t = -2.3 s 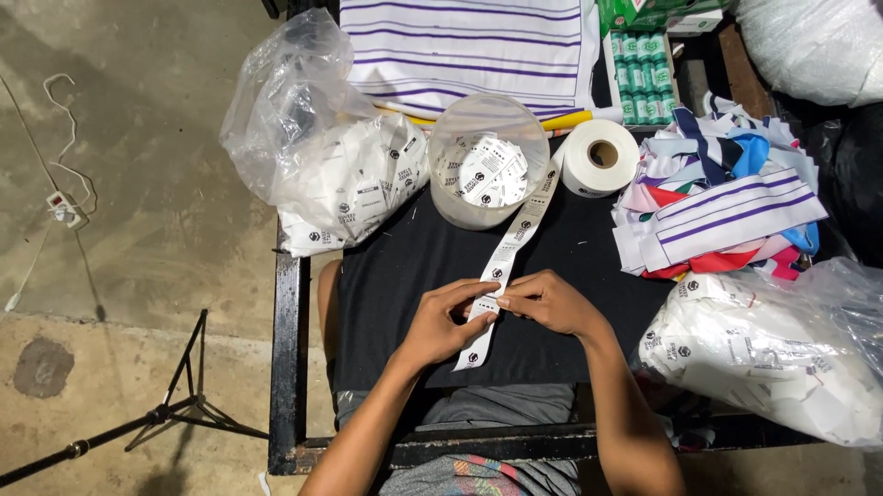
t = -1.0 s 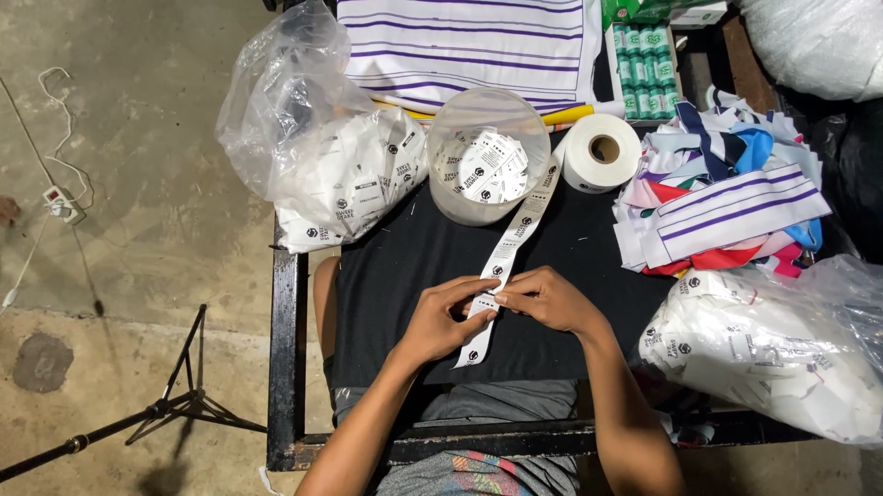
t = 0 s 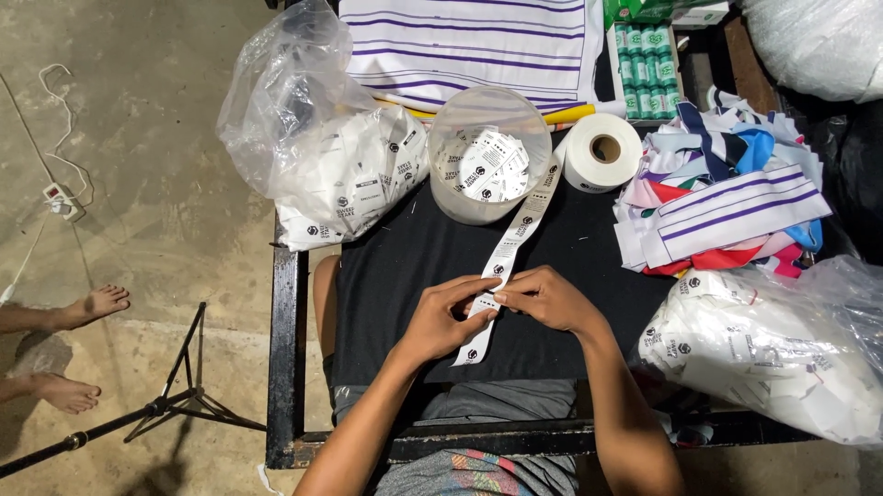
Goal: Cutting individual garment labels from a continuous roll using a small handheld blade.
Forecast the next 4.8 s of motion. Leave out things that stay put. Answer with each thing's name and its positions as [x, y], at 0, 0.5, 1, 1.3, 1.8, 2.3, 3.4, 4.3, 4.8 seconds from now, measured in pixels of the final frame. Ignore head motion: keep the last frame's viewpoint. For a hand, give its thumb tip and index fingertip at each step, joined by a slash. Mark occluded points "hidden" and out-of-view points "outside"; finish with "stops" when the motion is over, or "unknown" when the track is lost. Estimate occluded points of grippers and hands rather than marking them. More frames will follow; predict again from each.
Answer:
white printed label strip: [506, 249] [512, 236] [517, 232] [520, 233] [525, 225] [525, 225] [517, 243] [514, 241] [519, 233]
red and green thread snips: hidden hidden [510, 290] [523, 284] [553, 271] [552, 291] stops
single white garment label: hidden [477, 329] [477, 330] [482, 332] [478, 309] [479, 296] [474, 175] [478, 176] [487, 173]
left hand: [492, 315]/[499, 283] [491, 316]/[496, 280] [487, 314]/[488, 274] [489, 314]/[485, 265] [479, 287]/[478, 271] [474, 271]/[473, 264] [483, 285]/[490, 284] stops
right hand: [500, 297]/[490, 301] [503, 297]/[485, 290] [518, 297]/[503, 281] [529, 289]/[516, 276] [534, 274]/[540, 254] [487, 292]/[499, 283] [472, 162]/[458, 153] [477, 149]/[471, 144] [560, 212]/[549, 210]

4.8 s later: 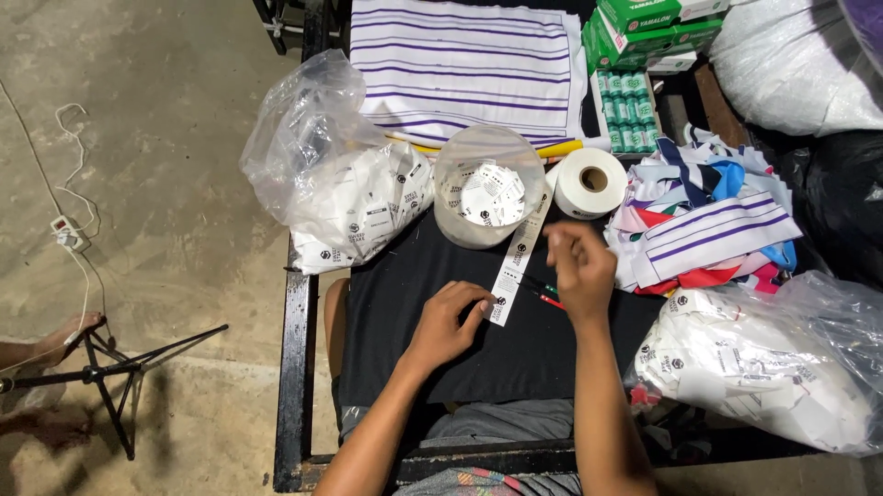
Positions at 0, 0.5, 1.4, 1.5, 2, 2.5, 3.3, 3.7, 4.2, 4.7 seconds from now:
red and green thread snips: [548, 295] hidden hidden hidden hidden [558, 303] [549, 308] [543, 289] [532, 296] [585, 258]
left hand: [486, 301]/[493, 301] [485, 300]/[494, 300] [487, 300]/[495, 300] [486, 300]/[496, 300] [488, 301]/[496, 296] [490, 306]/[493, 300] [489, 297]/[491, 273] [500, 315]/[487, 304] [497, 292]/[490, 271] [492, 306]/[495, 284]
right hand: [557, 233]/[547, 232] [539, 256]/[530, 255] [532, 263]/[524, 264] [532, 263]/[525, 264] [533, 266]/[526, 265] [550, 307]/[547, 291] [529, 273]/[529, 272] [512, 278]/[524, 278] [499, 290]/[512, 285] [567, 244]/[561, 230]

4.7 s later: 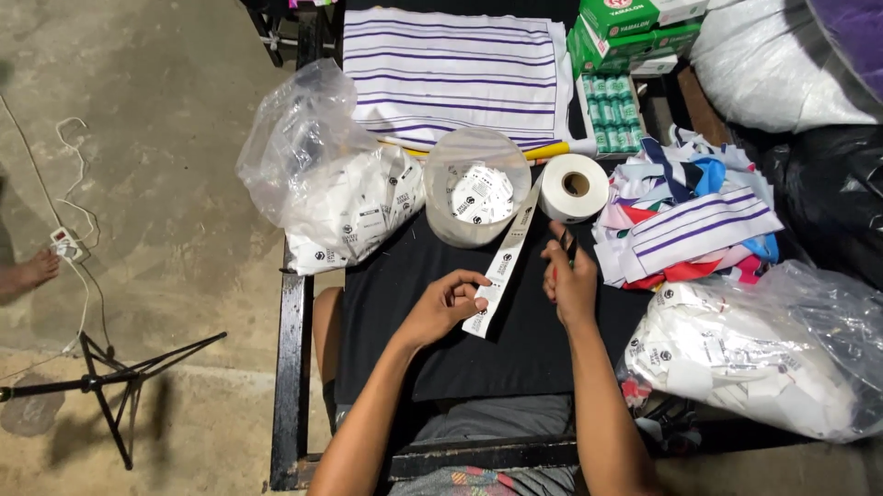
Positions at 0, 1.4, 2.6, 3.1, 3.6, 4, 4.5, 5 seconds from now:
white printed label strip: [506, 259] [511, 258] [467, 260] [480, 263] [492, 259] [502, 252] [492, 255] [489, 259]
red and green thread snips: [567, 251] [524, 290] [506, 311] [500, 309] [537, 319] [535, 307] [524, 298] [508, 302]
left hand: [483, 303]/[485, 283] [490, 324]/[486, 316] [473, 298]/[470, 269] [474, 310]/[472, 280] [477, 303]/[478, 280] [485, 308]/[493, 291] stops
right hand: [553, 241]/[548, 228] [499, 289]/[505, 268] [497, 301]/[487, 286] [498, 306]/[485, 297] [516, 298]/[494, 291] [529, 290]/[506, 289] [523, 292]/[508, 290] [513, 300]/[501, 303]

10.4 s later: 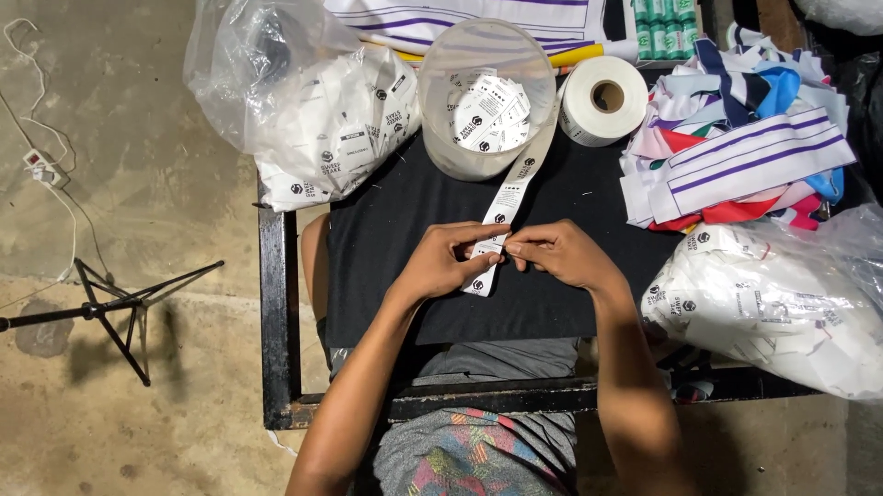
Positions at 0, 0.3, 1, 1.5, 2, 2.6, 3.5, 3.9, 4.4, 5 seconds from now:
right hand: [514, 248]/[501, 255] [513, 249]/[499, 252] [510, 247]/[495, 245] [508, 247]/[494, 240] stops

